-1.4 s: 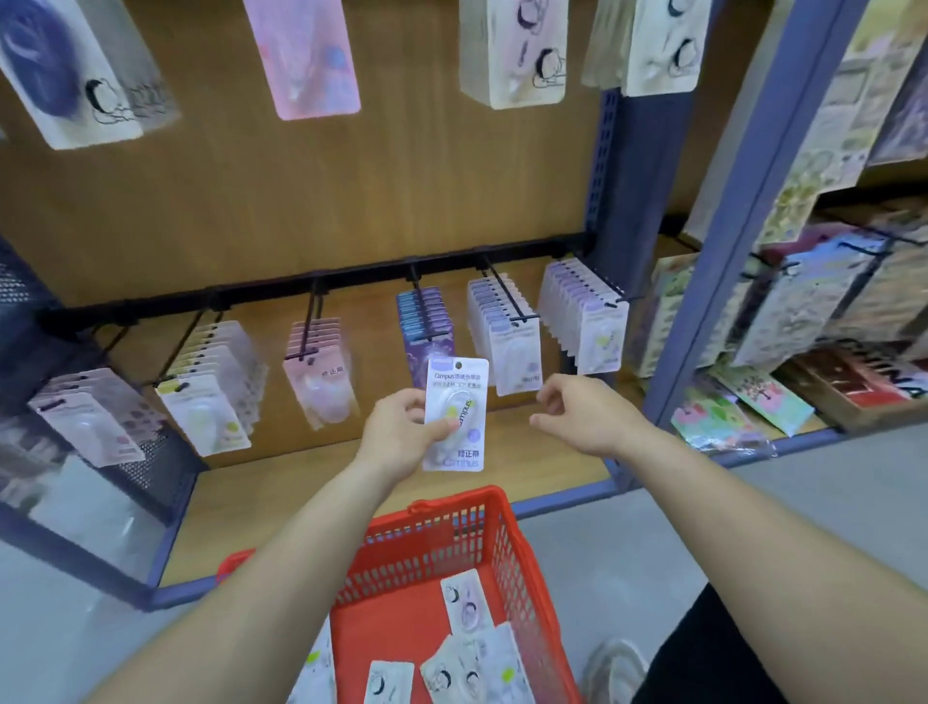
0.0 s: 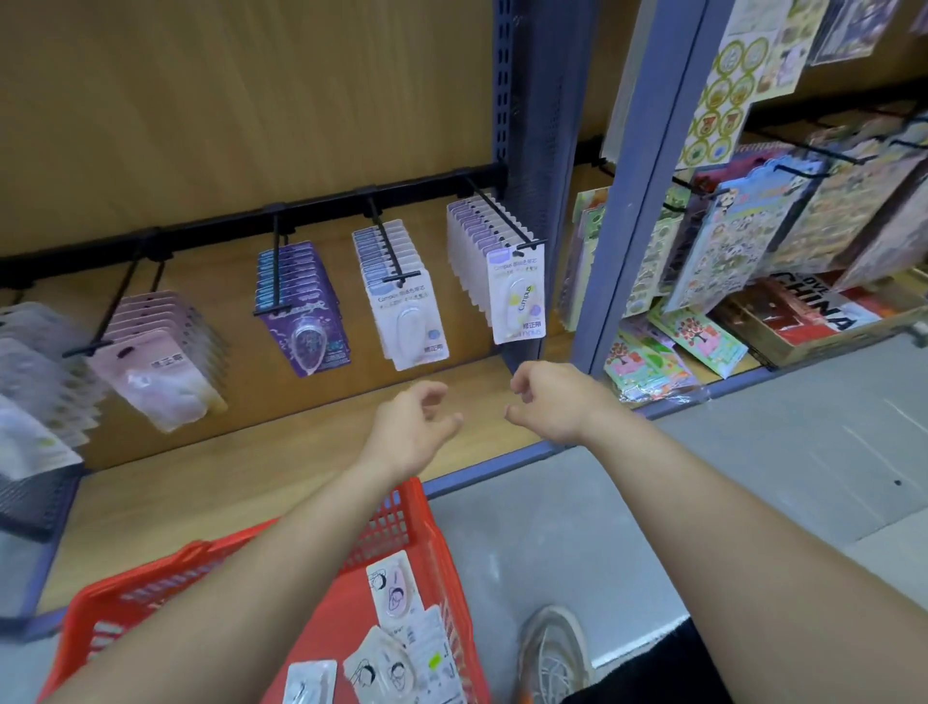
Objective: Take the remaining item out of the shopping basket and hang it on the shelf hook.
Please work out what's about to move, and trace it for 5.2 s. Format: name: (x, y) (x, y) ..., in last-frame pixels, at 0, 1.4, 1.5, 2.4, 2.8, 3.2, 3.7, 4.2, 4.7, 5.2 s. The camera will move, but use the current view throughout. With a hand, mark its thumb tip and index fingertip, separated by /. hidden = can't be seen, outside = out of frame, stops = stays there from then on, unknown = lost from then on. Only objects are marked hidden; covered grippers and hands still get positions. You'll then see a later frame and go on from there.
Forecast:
white Campus correction tape pack: (309, 687) outside outside outside outside outside outside (298, 643) (133, 621) (66, 618)
white Campus correction tape pack: (383, 671) (378, 693) (378, 692) outside (366, 699) outside (361, 703) (319, 649) (170, 646) (104, 634)
white Campus correction tape pack: hidden outside outside hidden hidden outside (371, 703) (328, 654) (187, 652) (126, 641)
left hand: (462, 420)/(446, 393) outside/(291, 689) outside/(294, 696) outside outside/(331, 693) outside/(326, 687) outside/(326, 682) (294, 648)/(289, 613) (129, 642)/(144, 575) (78, 620)/outside
right hand: (505, 409)/(512, 392) (361, 699)/(383, 642) (355, 701)/(383, 644) (369, 700)/(369, 671) (361, 690)/(368, 662) outside/(367, 666) outside/(324, 686) (308, 642)/(302, 620) (140, 633)/(124, 588) outside/(97, 614)

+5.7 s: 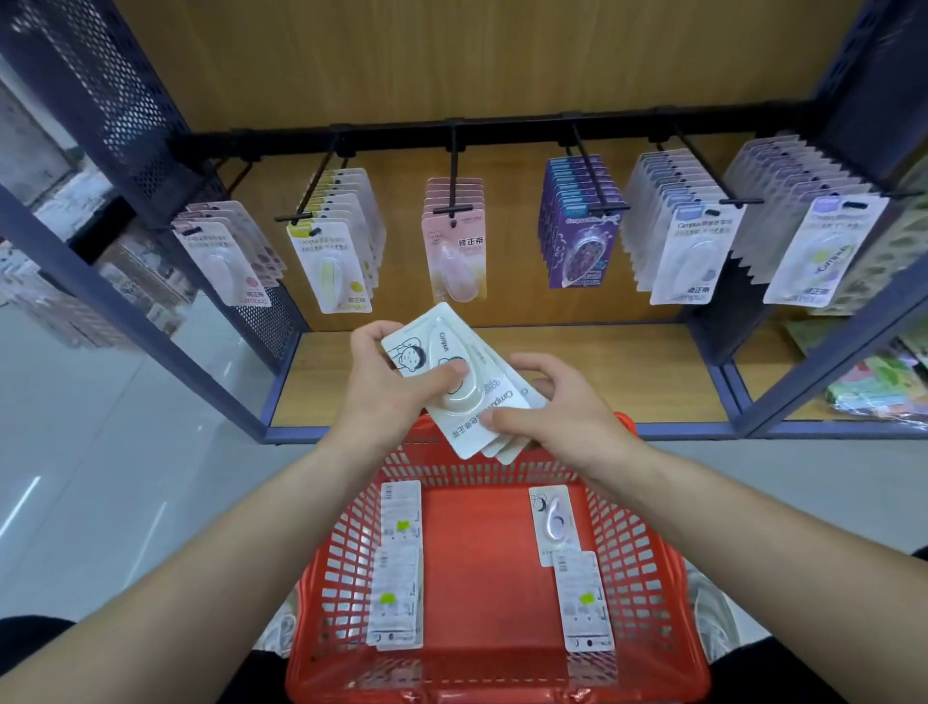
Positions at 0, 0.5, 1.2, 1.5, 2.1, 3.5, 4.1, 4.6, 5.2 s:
white Campus correction tape pack: (447, 380) (478, 384) (473, 379) (481, 379) (519, 327) outside outside outside outside
white Campus correction tape pack: (473, 393) (469, 384) (464, 370) (466, 371) (462, 335) outside outside outside outside
white Campus correction tape pack: (487, 404) hidden hidden hidden (431, 331) outside outside outside outside
left hand: (460, 370)/(408, 334) (484, 390)/(443, 361) (480, 373)/(453, 369) (491, 375)/(458, 364) (473, 328)/(451, 321) outside outside outside outside
right hand: (482, 420)/(500, 362) (510, 376)/(539, 332) (505, 345)/(520, 343) (482, 393)/(503, 377) (520, 336)/(539, 328) outside outside outside outside

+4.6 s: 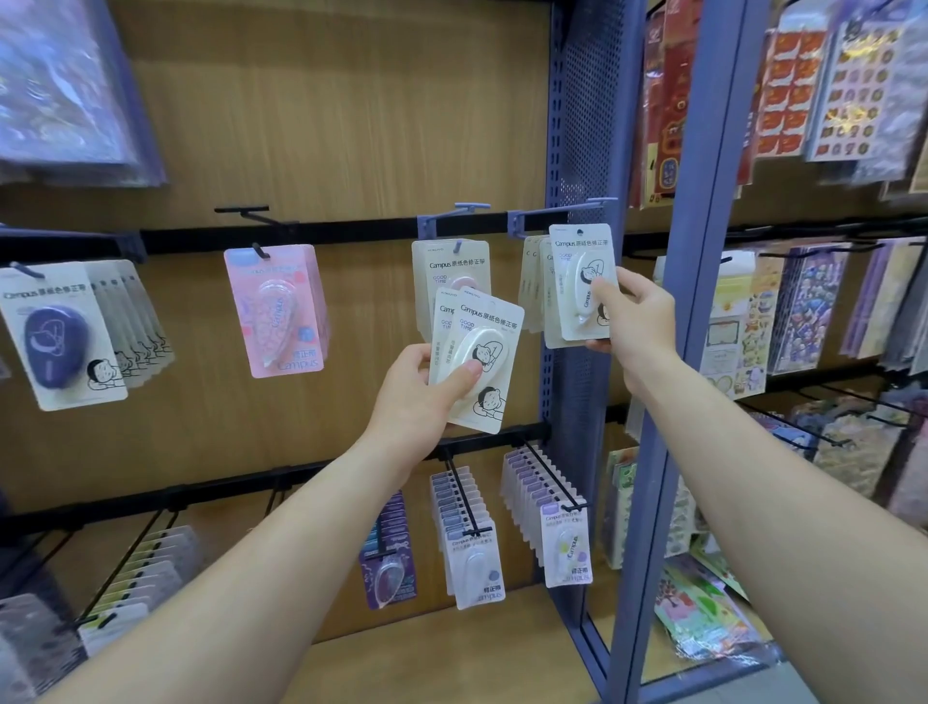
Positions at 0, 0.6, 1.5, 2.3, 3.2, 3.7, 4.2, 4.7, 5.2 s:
white Campus correction tape pack: (480, 361) (492, 356) (580, 287) hidden hidden hidden hidden hidden hidden
white Campus correction tape pack: (451, 350) (456, 347) (516, 318) (575, 279) (578, 287) (575, 292) hidden hidden hidden
left hand: (475, 355)/(457, 346) (485, 352)/(463, 344) (513, 323)/(507, 312) (571, 282)/(547, 272) (577, 292)/(553, 283) (556, 376)/(525, 354) outside outside outside
right hand: (599, 284)/(592, 266) (564, 323)/(561, 322) (594, 283)/(583, 265) (631, 322)/(638, 312) (624, 349)/(629, 339) (580, 402)/(589, 385) outside outside outside

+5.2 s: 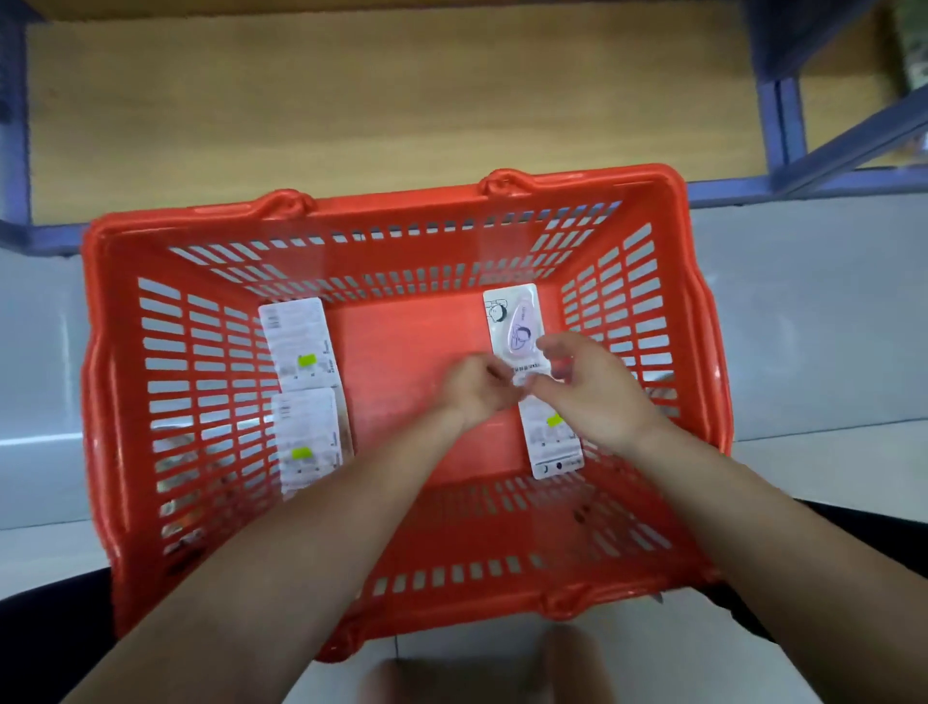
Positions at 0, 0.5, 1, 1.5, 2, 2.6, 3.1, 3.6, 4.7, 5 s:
pink Campus correction tape pack: (516, 331) (516, 331) (516, 335) (496, 344) (444, 383) (400, 358) (455, 363) (462, 375) (485, 385) (480, 389)
white Campus correction tape pack: (550, 430) (460, 356) (417, 402) (400, 402) (391, 416) (391, 391) (462, 365) (470, 378) (506, 398) (522, 414)
pink Campus correction tape pack: (299, 345) (299, 345) (299, 345) (299, 345) (299, 345) (299, 345) (306, 343) (383, 359) (387, 398) (373, 366)
left hand: (529, 401)/(509, 387) (437, 339)/(446, 329) (419, 389)/(403, 395) (388, 417)/(381, 383) (392, 374)/(389, 371) (389, 368)/(375, 355) (343, 362)/(295, 341) (381, 373)/(349, 338) (371, 413)/(355, 364) (333, 403)/(367, 376)
right hand: (525, 375)/(536, 340) (531, 370)/(541, 342) (514, 352)/(537, 320) (491, 370)/(519, 324) (455, 414)/(432, 355) (411, 373)/(448, 323) (450, 349)/(454, 334) (455, 367)/(463, 352) (472, 368)/(478, 350) (468, 370)/(464, 345)

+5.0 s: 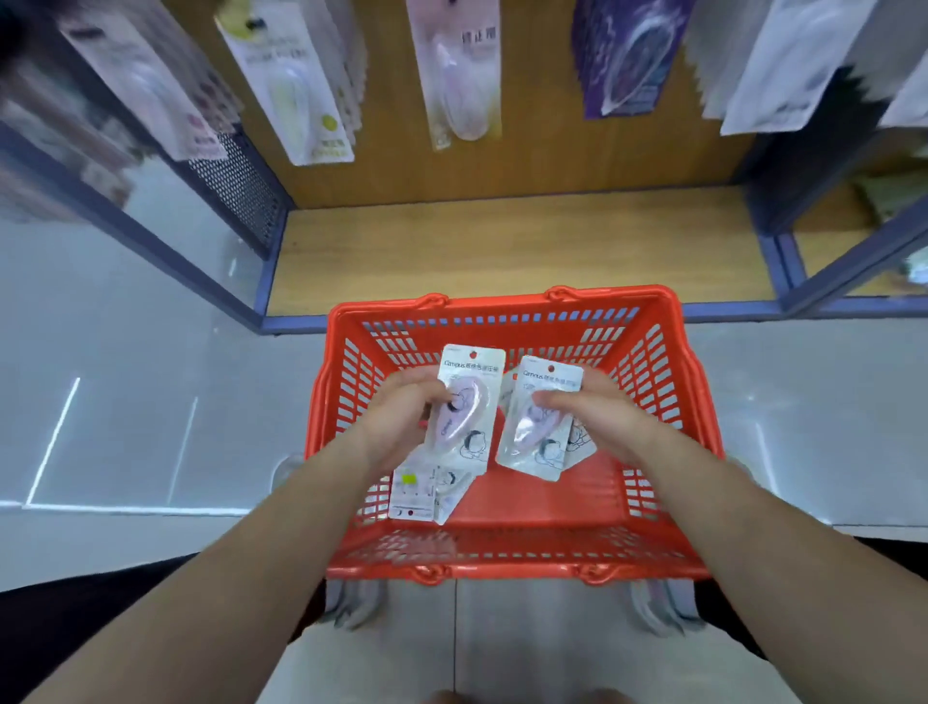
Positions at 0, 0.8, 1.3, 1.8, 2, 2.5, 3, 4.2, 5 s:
pink Campus correction tape pack: (539, 417) (551, 329) (535, 253) (551, 200) (565, 189) outside hidden hidden hidden
white Campus correction tape pack: (566, 427) (580, 387) (602, 255) (661, 152) (681, 151) outside hidden hidden hidden
pink Campus correction tape pack: (465, 408) (482, 313) (479, 215) (493, 150) (539, 133) outside hidden hidden hidden
left hand: (451, 405)/(471, 392) (464, 279)/(451, 253) (481, 212)/(484, 177) (501, 145)/(496, 130) (550, 128)/(507, 86) outside unknown
right hand: (532, 402)/(530, 388) (546, 320)/(515, 278) (563, 226)/(577, 185) (718, 86)/(723, 56) (676, 145)/(742, 43) outside unknown

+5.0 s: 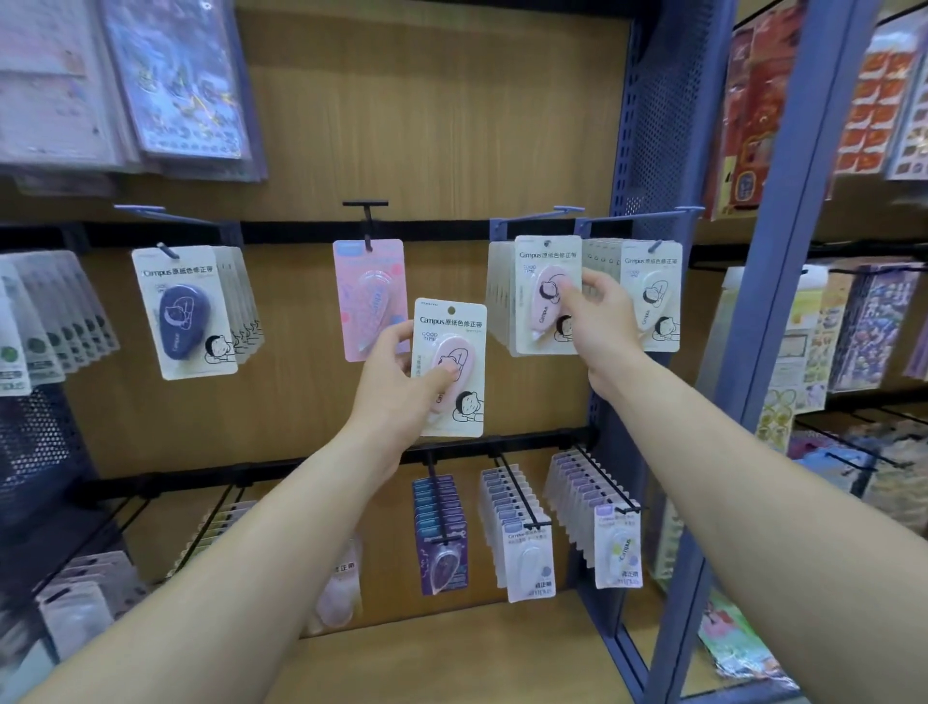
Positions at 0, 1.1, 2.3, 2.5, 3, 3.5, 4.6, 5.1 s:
pink Campus correction tape pack: (448, 369) (538, 287) (530, 307) hidden hidden hidden hidden hidden
left hand: (452, 363)/(430, 322) (543, 284)/(527, 260) outside/(388, 665) outside outside outside outside outside
right hand: (565, 276)/(563, 270) (574, 304)/(580, 303) (461, 610)/(477, 590) outside outside outside outside outside

